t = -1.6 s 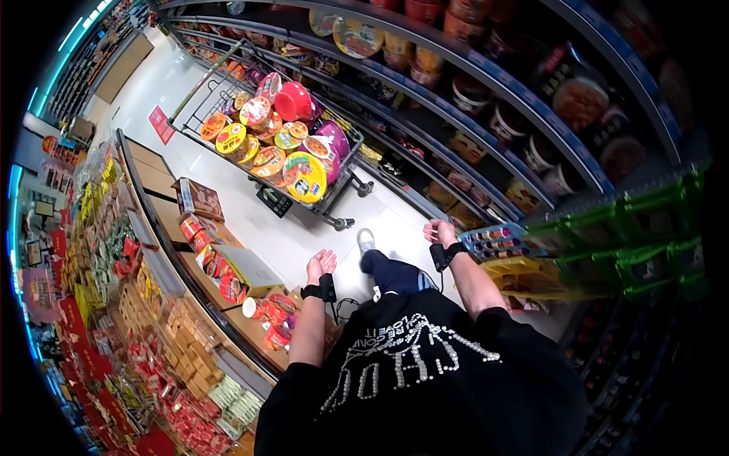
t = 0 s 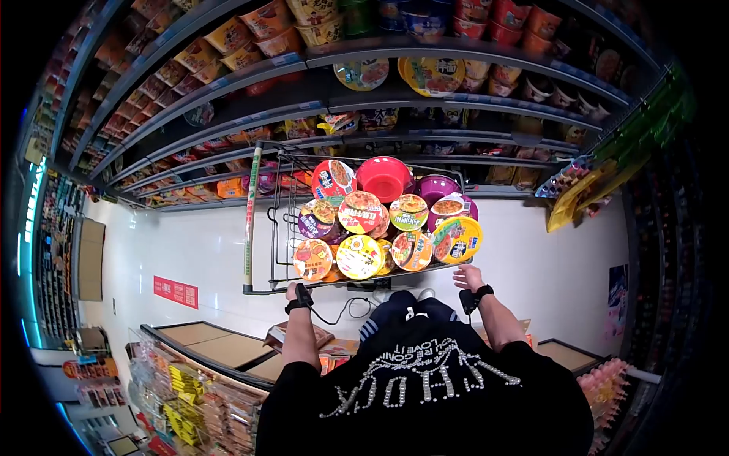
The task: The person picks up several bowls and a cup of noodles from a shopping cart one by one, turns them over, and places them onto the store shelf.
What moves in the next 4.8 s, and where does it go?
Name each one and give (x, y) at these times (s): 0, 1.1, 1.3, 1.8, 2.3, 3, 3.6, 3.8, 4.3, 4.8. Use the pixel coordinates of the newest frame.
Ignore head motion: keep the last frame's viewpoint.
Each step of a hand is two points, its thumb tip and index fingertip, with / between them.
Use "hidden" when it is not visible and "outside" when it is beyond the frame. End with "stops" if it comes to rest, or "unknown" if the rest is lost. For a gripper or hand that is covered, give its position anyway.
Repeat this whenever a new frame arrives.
shopping cart: (367, 222) (326, 230) (321, 225) (301, 211) (276, 210) (242, 211) (238, 212) (233, 214) (229, 208) (224, 210)
left hand: (295, 279)/(297, 278) (255, 279)/(268, 281) (248, 274)/(263, 275) (236, 261)/(248, 261) (219, 257)/(230, 257) (198, 255)/(204, 255) (234, 260)/(238, 260) (237, 255)/(242, 258) (246, 241)/(251, 242) (249, 240)/(254, 241)
right hand: (461, 263)/(458, 264) (428, 271)/(428, 271) (430, 265)/(430, 265) (410, 238)/(418, 233) (378, 217)/(388, 210) (308, 236)/(311, 233) (320, 237)/(322, 238) (332, 243)/(332, 242) (344, 249)/(347, 248) (353, 263)/(355, 260)

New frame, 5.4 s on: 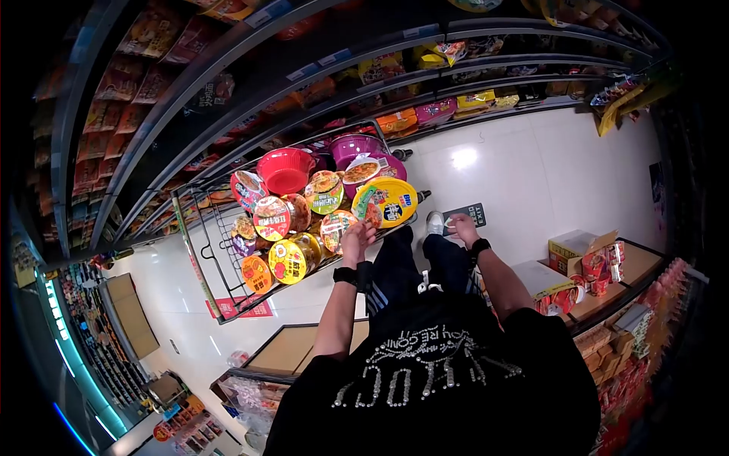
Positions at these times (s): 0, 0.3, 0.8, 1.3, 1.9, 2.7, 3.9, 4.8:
large yellow noodle bowl: (385, 203) (382, 204) (373, 195) (398, 166) (503, 160) (518, 168) (500, 130) (508, 5)
left hand: (358, 224)/(363, 219) (347, 205)/(345, 201) (359, 197)/(354, 188) (378, 167)/(386, 166) (486, 177)/(487, 162) (478, 178)/(494, 162) (476, 134)/(478, 131) (481, 6)/(478, 5)
right hand: (453, 217)/(450, 214) (413, 201)/(413, 195) (400, 191)/(403, 187) (429, 147)/(424, 145) (532, 150)/(516, 143) unknown

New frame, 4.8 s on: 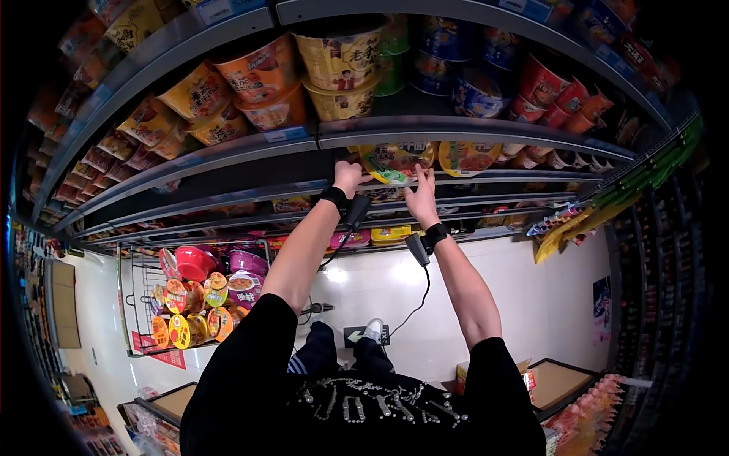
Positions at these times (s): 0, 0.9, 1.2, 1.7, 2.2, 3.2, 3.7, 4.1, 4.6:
large purple noodle bowl: (246, 288) (246, 288) (246, 288) (246, 288) (244, 294) (233, 287) (230, 294) stops
left hand: (360, 164)/(364, 161) (308, 318)/(312, 315) (271, 330)/(276, 324) (220, 304)/(227, 298) (227, 309)/(235, 304) (208, 289)/(214, 283) (197, 283)/(207, 279) stops
right hand: (408, 185)/(420, 162) (363, 297)/(358, 289) (342, 316)/(337, 310) (277, 316)/(275, 311) (237, 284)/(234, 267) (240, 294)/(244, 292) (240, 285)/(234, 283) stops

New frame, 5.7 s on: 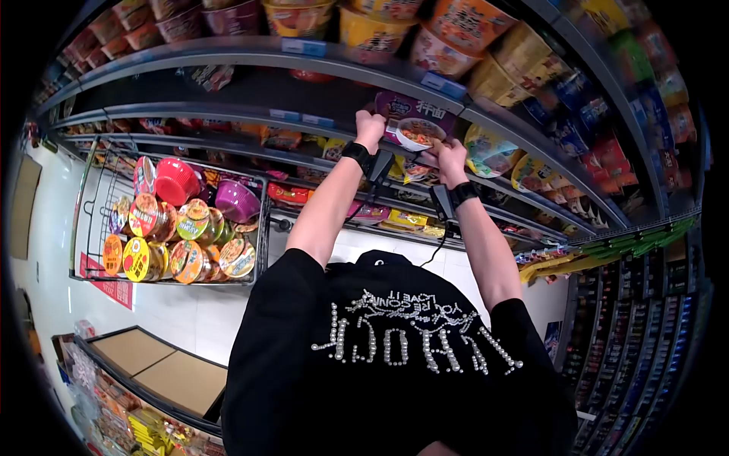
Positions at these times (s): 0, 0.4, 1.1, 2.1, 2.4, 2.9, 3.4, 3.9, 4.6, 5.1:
large purple noodle bowl: (237, 201) (237, 201) (237, 201) (237, 201) (237, 201) (237, 201) (231, 199) (221, 212) (267, 228) (260, 214)
left hand: (384, 109)/(386, 109) (387, 104)/(387, 102) (377, 95)/(377, 89) (390, 102)/(383, 100) (374, 118)/(366, 106) (234, 236)/(238, 232) (225, 257)/(228, 251) (203, 232)/(216, 233) (247, 218)/(257, 202) (247, 210)/(258, 206)
right hand: (436, 139)/(437, 132) (433, 144)/(430, 142) (431, 135)/(428, 135) (437, 140)/(438, 141) (422, 154)/(422, 146) (294, 224)/(291, 221) (249, 186)/(244, 198) (229, 219)/(244, 210) (298, 231)/(298, 222) (285, 233)/(291, 225)

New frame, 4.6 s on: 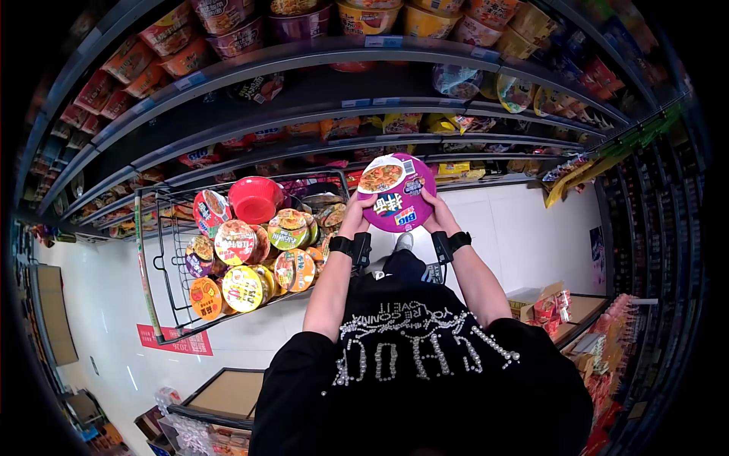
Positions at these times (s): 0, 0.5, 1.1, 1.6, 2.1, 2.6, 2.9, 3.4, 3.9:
large purple noodle bowl: (396, 193) (383, 185) (392, 187) (397, 189) (409, 196) (465, 127) (473, 91) stops
left hand: (374, 192)/(372, 178) (363, 188)/(368, 183) (352, 184)/(371, 180) (356, 184)/(374, 181) (381, 190)/(384, 188) (443, 129)/(438, 123) (450, 89)/(445, 86) (445, 90)/(442, 81) (447, 90)/(440, 90)
right hand: (424, 186)/(415, 181) (416, 190)/(410, 186) (428, 179)/(417, 174) (437, 180)/(421, 176) (443, 188)/(433, 182) (482, 133)/(483, 127) (490, 93)/(492, 89) (485, 91)/(488, 91) (485, 92)/(489, 95)

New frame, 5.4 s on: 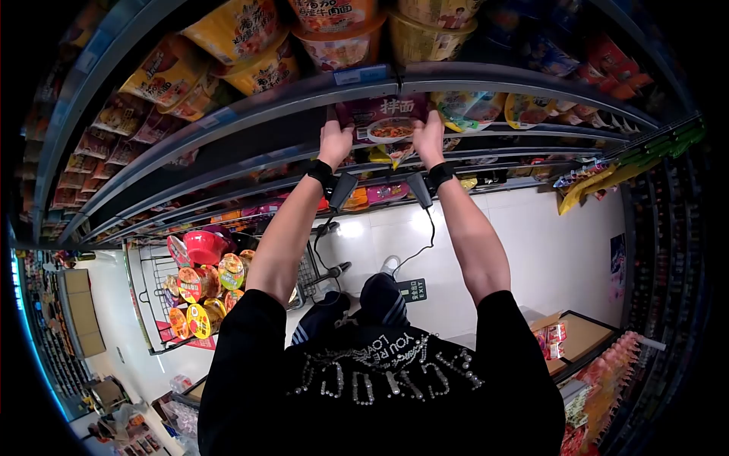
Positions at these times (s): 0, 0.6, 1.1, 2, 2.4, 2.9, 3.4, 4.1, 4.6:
large red noodle bowl: (204, 246) (204, 246) (204, 246) (204, 246) (204, 246) (200, 247) (226, 264) (262, 269) (251, 254)
left hand: (351, 122)/(341, 108) (354, 130)/(347, 128) (333, 200)/(336, 192) (250, 279)/(257, 275) (219, 277)/(224, 271) (197, 264)/(208, 262) (196, 265)/(218, 260) (243, 287)/(251, 273) (213, 255)/(228, 249)
right hand: (418, 118)/(424, 118) (414, 132)/(409, 136) (389, 194)/(388, 190) (270, 279)/(269, 279) (230, 257)/(237, 246) (196, 258)/(199, 237) (223, 281)/(216, 259) (270, 287)/(271, 279) (262, 271)/(263, 259)

